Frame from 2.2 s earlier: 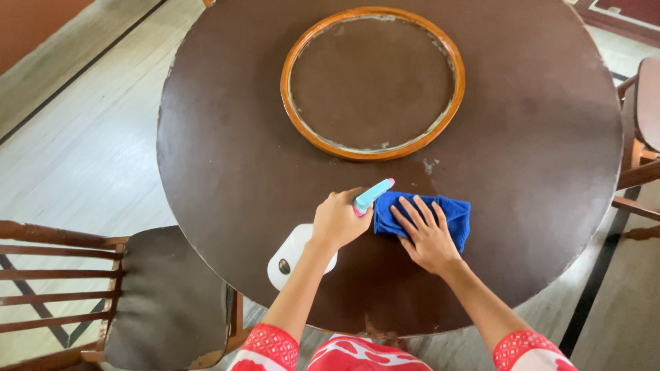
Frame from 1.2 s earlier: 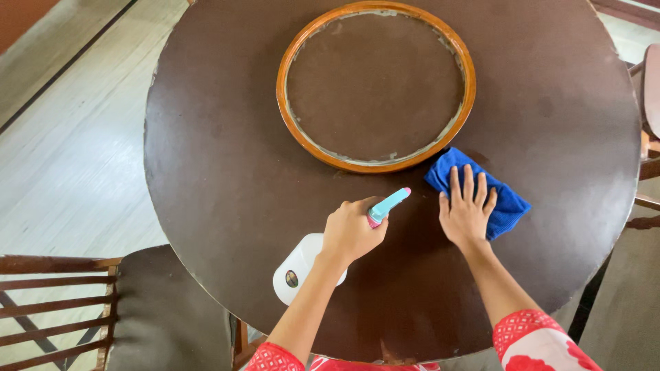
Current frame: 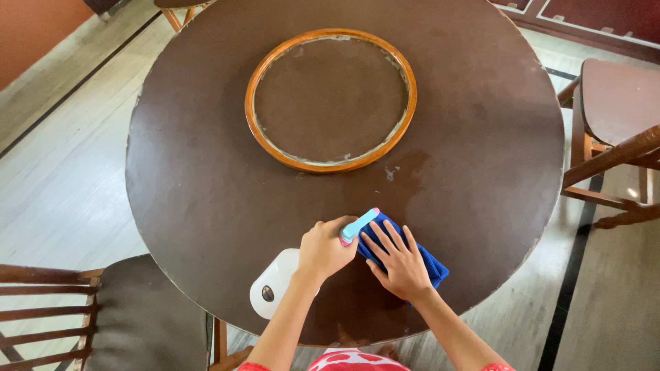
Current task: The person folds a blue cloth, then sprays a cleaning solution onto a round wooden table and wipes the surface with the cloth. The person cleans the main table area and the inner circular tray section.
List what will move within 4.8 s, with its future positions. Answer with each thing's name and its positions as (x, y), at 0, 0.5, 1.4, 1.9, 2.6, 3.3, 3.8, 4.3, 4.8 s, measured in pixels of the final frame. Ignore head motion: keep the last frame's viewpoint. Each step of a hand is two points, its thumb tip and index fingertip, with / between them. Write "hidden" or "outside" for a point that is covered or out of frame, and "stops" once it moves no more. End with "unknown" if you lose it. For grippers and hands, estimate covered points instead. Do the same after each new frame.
blue cloth: (402, 254) (463, 243) (392, 284) (427, 262) (438, 242) (446, 242) (406, 224) (407, 193) (464, 160)
white spray bottle with teal and pink nozzle: (300, 267) (302, 267) (302, 270) (299, 267) (294, 250) (301, 238) (325, 234) stops
left hand: (354, 234)/(358, 221) (354, 235)/(358, 224) (356, 238)/(359, 225) (354, 237)/(360, 226) (349, 218)/(350, 217) (351, 199)/(350, 191) (369, 192)/(367, 180) stops
right hand: (368, 262)/(364, 233) (433, 236)/(440, 210) (358, 298)/(355, 265) (397, 262)/(401, 232) (408, 232)/(419, 207) (417, 237)/(425, 210) (375, 240)/(366, 216) (381, 206)/(372, 182) (438, 161)/(439, 135)

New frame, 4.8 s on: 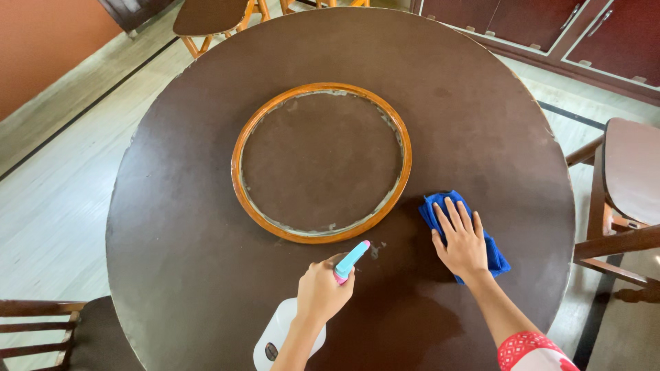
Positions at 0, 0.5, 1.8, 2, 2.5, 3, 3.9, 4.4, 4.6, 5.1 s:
blue cloth: (464, 235) (436, 278) (481, 284) (469, 298) (421, 340) outside (501, 337) (452, 369) outside outside
white spray bottle with teal and pink nozzle: (301, 313) (298, 313) (299, 323) (300, 326) (311, 346) (311, 358) (309, 365) (313, 367) stops
left hand: (351, 269)/(353, 257) (350, 270)/(352, 257) (353, 282)/(354, 267) (355, 285)/(356, 270) (363, 293)/(362, 279) (369, 307)/(367, 292) (376, 326)/(379, 312) (384, 336)/(389, 319) stops
right hand: (435, 232)/(437, 204) (405, 277)/(406, 247) (449, 275)/(454, 247) (437, 301)/(435, 269) outside/(376, 346) outside (463, 328)/(466, 296) outside/(411, 337) outside/(383, 353) outside/(367, 362)

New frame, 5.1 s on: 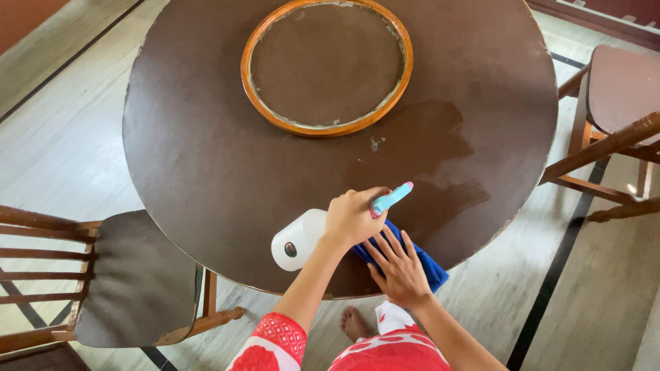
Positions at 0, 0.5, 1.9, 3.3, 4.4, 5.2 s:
blue cloth: (400, 256) (468, 221) (504, 212) (416, 206) (437, 231) (412, 239)
white spray bottle with teal and pink nozzle: (323, 229) (323, 229) (326, 231) (332, 205) (329, 207) (325, 211)
left hand: (385, 205)/(389, 192) (384, 203)/(388, 193) (385, 209)/(391, 201) (393, 171)/(386, 164) (396, 182)/(393, 174) (393, 188)/(392, 178)
right hand: (370, 266)/(365, 236) (440, 216)/(447, 190) (478, 198)/(492, 176) (386, 213)/(386, 186) (407, 240)/(404, 212) (384, 250)/(380, 222)

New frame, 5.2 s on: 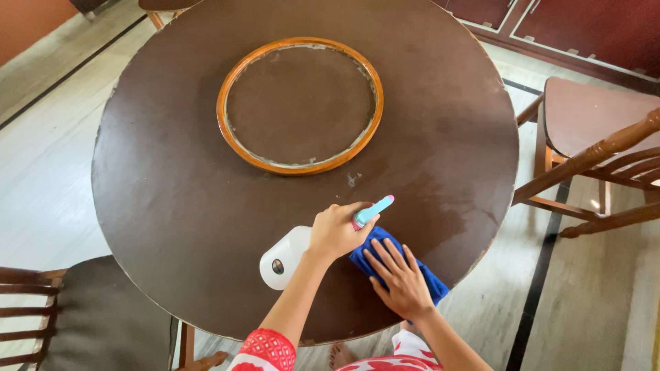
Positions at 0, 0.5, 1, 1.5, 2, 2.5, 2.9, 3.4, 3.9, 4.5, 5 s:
blue cloth: (398, 266) (463, 229) (455, 211) (389, 210) (358, 218) (410, 171) (451, 190) (448, 200) (405, 188) (420, 139) (459, 159)
white spray bottle with teal and pink nozzle: (309, 244) (308, 245) (323, 248) (328, 251) (326, 247) (324, 238) (318, 221) (318, 210) (331, 199) stops
left hand: (375, 217)/(374, 207) (367, 212)/(365, 204) (372, 209)/(367, 201) (366, 209)/(359, 201) (362, 202)/(355, 195) (358, 189)/(350, 182) (362, 172)/(357, 170) (366, 168)/(363, 164) (378, 163)/(376, 155) stops
right hand: (372, 279)/(366, 250) (437, 225)/(441, 200) (426, 204)/(435, 182) (361, 221)/(359, 195) (341, 239)/(324, 216) (385, 174)/(385, 150) (428, 177)/(441, 158) (420, 192)/(432, 169) (376, 205)/(370, 183) (396, 145)/(392, 121) (436, 155)/(443, 132)

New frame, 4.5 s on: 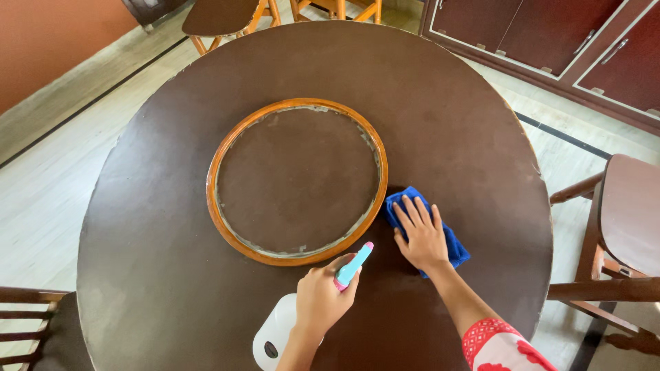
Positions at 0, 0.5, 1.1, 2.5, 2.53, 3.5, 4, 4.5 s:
blue cloth: (426, 230) (471, 262) (406, 291) (490, 314) (489, 315) (382, 352) (461, 328) (505, 319)
white spray bottle with teal and pink nozzle: (301, 311) (299, 311) (298, 311) (302, 308) (301, 308) (301, 307) (310, 310) (327, 317)
left hand: (356, 269)/(354, 256) (359, 270)/(355, 257) (360, 272)/(359, 260) (367, 273)/(366, 263) (367, 273)/(366, 263) (373, 284)/(374, 271) (378, 284)/(379, 273) (392, 290)/(394, 280)
right hand: (397, 231)/(397, 204) (444, 250)/(456, 225) (375, 286)/(380, 258) (474, 283)/(501, 269) (470, 283)/(497, 268) (349, 351)/(352, 317) (431, 316)/(440, 287) (479, 296)/(496, 274)

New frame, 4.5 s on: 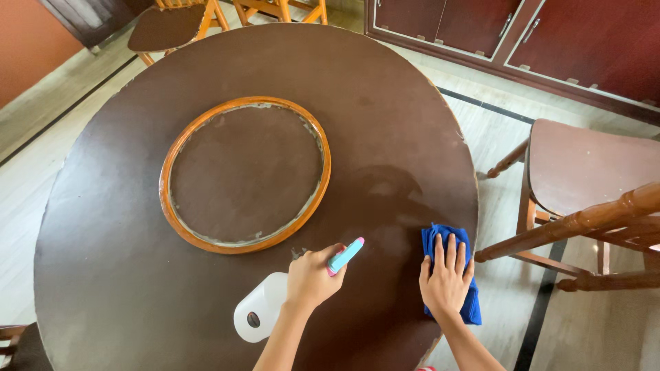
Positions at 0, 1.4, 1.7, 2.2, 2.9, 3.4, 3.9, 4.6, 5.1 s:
blue cloth: (451, 274) (411, 232) (417, 267) (422, 260) (416, 263) (383, 302) (369, 296) (371, 232) (398, 201)
white spray bottle with teal and pink nozzle: (286, 292) (310, 277) (306, 278) (308, 283) (297, 281) (288, 285) (285, 280) (300, 262) (307, 258)
left hand: (343, 259)/(344, 251) (360, 237)/(358, 229) (356, 238)/(355, 228) (360, 245)/(359, 231) (352, 247)/(353, 237) (347, 259)/(349, 244) (342, 244)/(341, 231) (345, 218)/(342, 211) (349, 213)/(345, 208)
right hand: (428, 258)/(440, 236) (392, 254)/(374, 232) (406, 296)/(381, 279) (408, 285)/(385, 264) (389, 269)/(386, 241) (350, 309)/(347, 278) (338, 305)/(331, 277) (345, 241)/(343, 218) (373, 199)/(376, 176)

